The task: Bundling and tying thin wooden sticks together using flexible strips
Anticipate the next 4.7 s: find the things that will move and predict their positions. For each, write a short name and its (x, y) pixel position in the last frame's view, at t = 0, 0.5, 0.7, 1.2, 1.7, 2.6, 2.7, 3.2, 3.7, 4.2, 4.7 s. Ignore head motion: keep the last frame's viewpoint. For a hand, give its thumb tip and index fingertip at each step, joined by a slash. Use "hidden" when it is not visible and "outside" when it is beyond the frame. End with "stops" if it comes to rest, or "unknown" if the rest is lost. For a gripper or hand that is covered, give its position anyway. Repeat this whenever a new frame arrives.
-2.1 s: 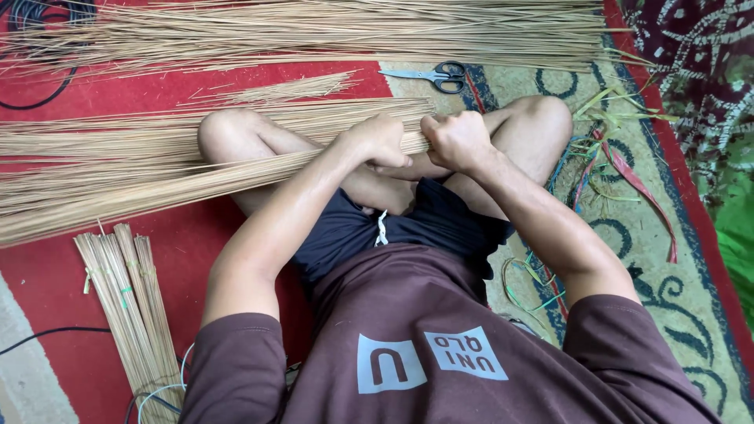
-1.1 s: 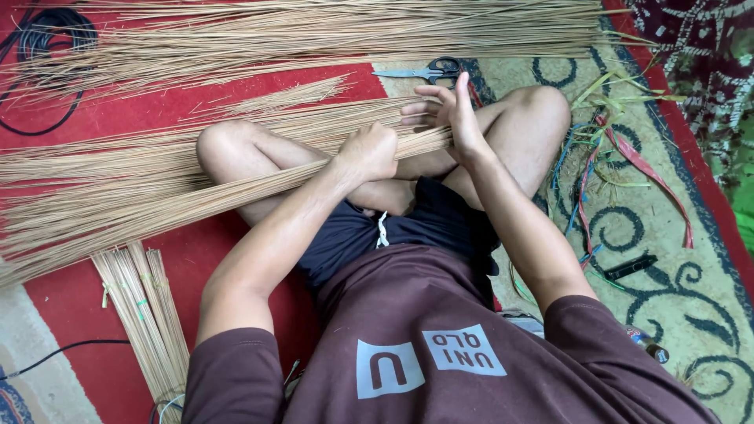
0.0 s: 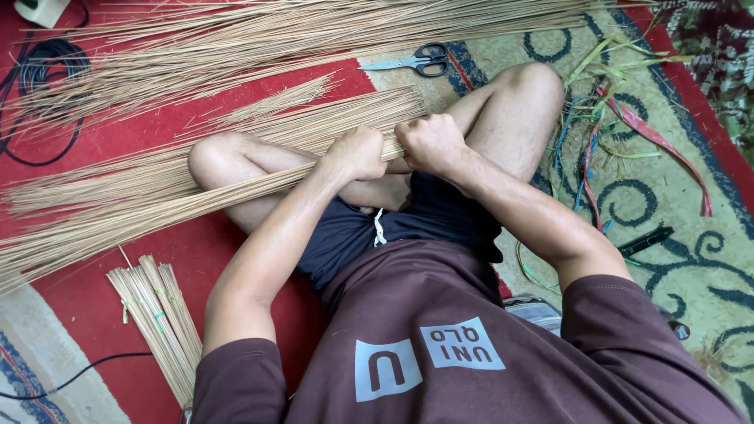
long bundle of thin wooden sticks: (218, 199) (247, 171) (266, 156) (280, 149) (263, 169) (244, 215) stops
yellow-green tying strip: (588, 60) (588, 60) (588, 60) (606, 45) (589, 10) (433, 20) (421, 46) (410, 30) (396, 84) (396, 119) (395, 111)
left hand: (384, 165)/(372, 157) (422, 139)/(406, 118) (417, 124)/(409, 116) (416, 119)/(404, 112) (400, 118)/(388, 111) (365, 125)/(359, 123) (365, 125)/(362, 124) (373, 131)/(363, 128) (384, 135)/(372, 133) (385, 133)/(374, 122) (383, 133)/(379, 103)
right hand: (409, 156)/(405, 139) (422, 148)/(444, 103) (550, 23)/(542, 36) (568, 61)/(578, 60) outside (438, 41)/(431, 45) (432, 64)/(427, 63) (421, 27)/(418, 38) (386, 95)/(379, 92) (399, 113)/(395, 123) (397, 110)/(400, 113)

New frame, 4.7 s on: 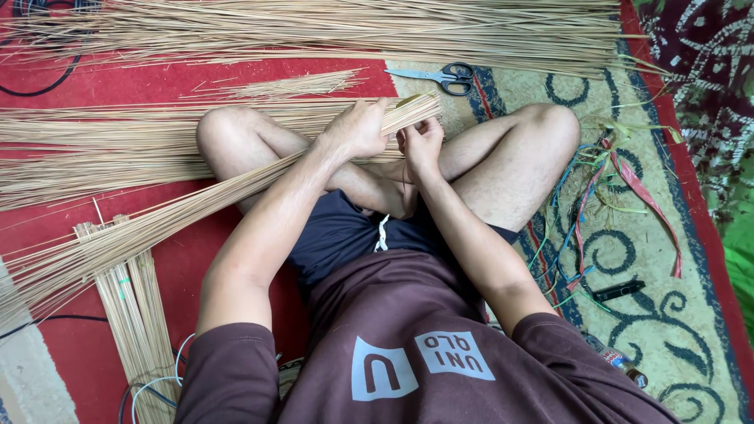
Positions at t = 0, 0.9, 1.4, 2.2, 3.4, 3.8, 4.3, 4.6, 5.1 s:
long bundle of thin wooden sticks: (222, 196) (220, 195) (222, 194) (223, 193) (231, 174) stops
yellow-green tying strip: (403, 118) (392, 131) (396, 139) (403, 148) (415, 136) (405, 124) (406, 127) (404, 124) (404, 139)
left hand: (386, 138)/(388, 106) (386, 136)/(390, 103) (396, 134)/(401, 97) (390, 132)/(395, 114) (409, 164)/(407, 151) (381, 143)/(396, 136) (390, 149)/(383, 143) (392, 150)/(392, 142) (397, 143)/(398, 136)
right hand: (402, 117)/(405, 120) (385, 127)/(394, 133) (385, 130)/(394, 131) (404, 160)/(393, 146) (417, 119)/(413, 113) (465, 171)/(430, 102) (400, 121)/(405, 122) (397, 121)/(404, 125) (502, 45)/(486, 43)

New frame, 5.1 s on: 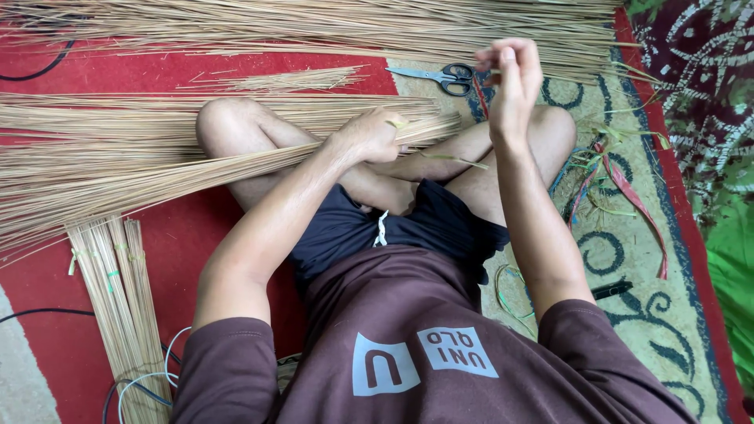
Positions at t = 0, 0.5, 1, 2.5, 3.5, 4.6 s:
yellow-green tying strip: (408, 139) (416, 137) (411, 129) (414, 120) (411, 126) (413, 119)
left hand: (401, 142)/(401, 135) (400, 131)/(402, 123) (403, 127)/(404, 118) (412, 146)/(405, 135) (428, 144)/(408, 144) (409, 111)/(392, 122)
right hand: (509, 50)/(493, 46) (428, 165)/(432, 137) (418, 142)/(412, 136) (416, 132)/(416, 140) (414, 139)/(409, 142) (407, 136)/(410, 134)

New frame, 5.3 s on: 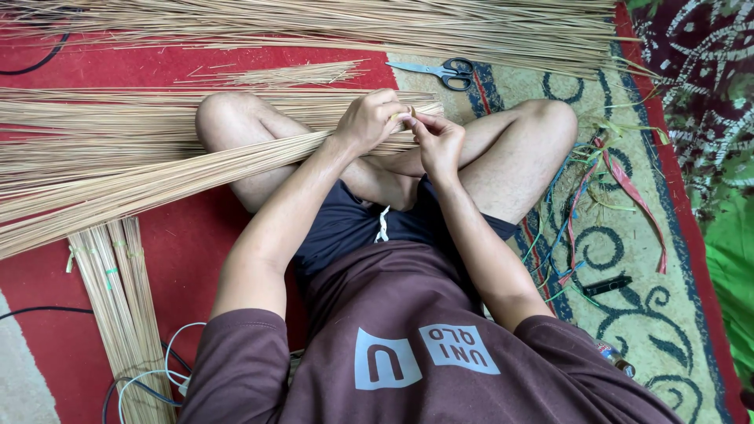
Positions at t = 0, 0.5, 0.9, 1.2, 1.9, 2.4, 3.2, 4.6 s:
yellow-green tying strip: (410, 113) (394, 111) (388, 107) (393, 110) (409, 117) (408, 115) (396, 105) (403, 127)
left hand: (406, 116)/(406, 115) (404, 121)/(402, 106) (399, 117)/(400, 98) (405, 121)/(406, 90) (397, 103)/(398, 103) (386, 110)/(397, 108) (389, 107)/(395, 103) (388, 118)/(383, 122)
right hand: (405, 117)/(411, 111) (401, 119)/(400, 111) (393, 118)/(390, 123) (398, 117)/(394, 126) (402, 110)/(399, 106) (402, 111)/(396, 108) (408, 105)/(410, 106) (402, 140)/(406, 145)

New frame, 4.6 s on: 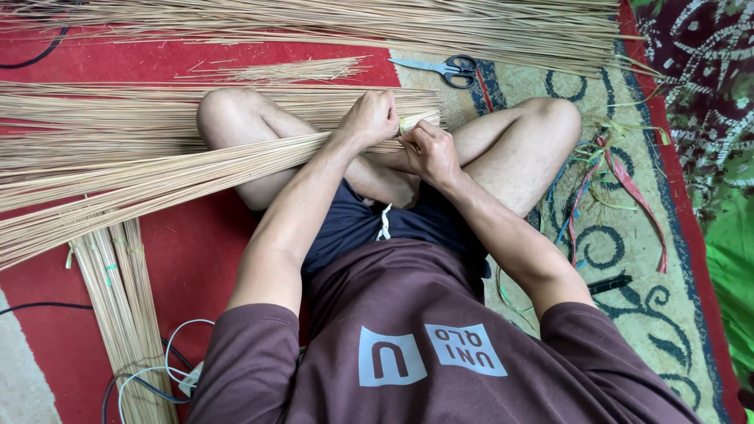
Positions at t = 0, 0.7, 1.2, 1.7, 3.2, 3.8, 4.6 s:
left hand: (389, 114)/(384, 118) (395, 126)/(393, 130) (396, 125)/(401, 130) (399, 128)/(402, 129) (407, 122)/(401, 121) (397, 117)/(400, 117) (396, 116)/(409, 98)
right hand: (403, 137)/(408, 141) (400, 138)/(403, 137) (399, 126)/(410, 130) (401, 137)/(419, 118) (404, 129)/(402, 126) (408, 121)/(406, 114) (404, 118)/(403, 119)

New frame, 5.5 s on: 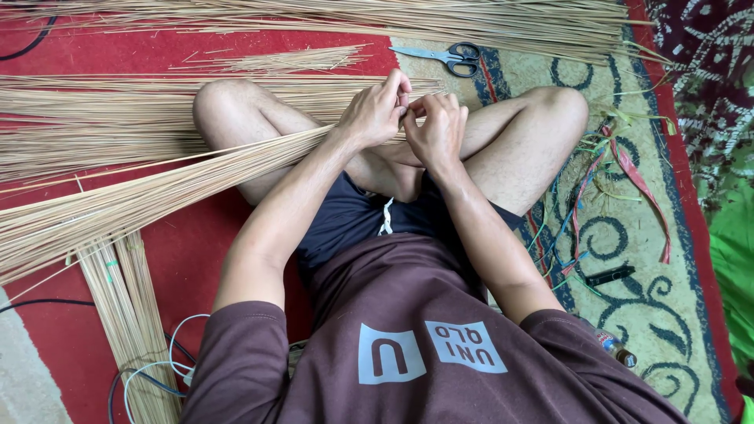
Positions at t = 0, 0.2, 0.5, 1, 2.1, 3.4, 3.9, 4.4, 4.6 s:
yellow-green tying strip: (404, 112) (405, 105) (405, 100) (403, 96) (406, 99) (420, 140) (403, 147) (416, 142) (416, 141)
left hand: (398, 110)/(405, 92) (398, 103)/(404, 85) (401, 95)/(410, 66) (399, 96)/(411, 68) (394, 83)/(392, 71) (374, 147)/(385, 136) (363, 153)/(368, 144) (375, 147)/(382, 135) (376, 150)/(380, 135)
right hand: (410, 112)/(413, 115) (412, 107)/(417, 108) (413, 99)/(413, 102) (408, 95)/(413, 102) (415, 102)/(419, 105) (504, 36)/(442, 45) (549, 40)/(486, 33) (428, 163)/(432, 142) (431, 150)/(435, 140)

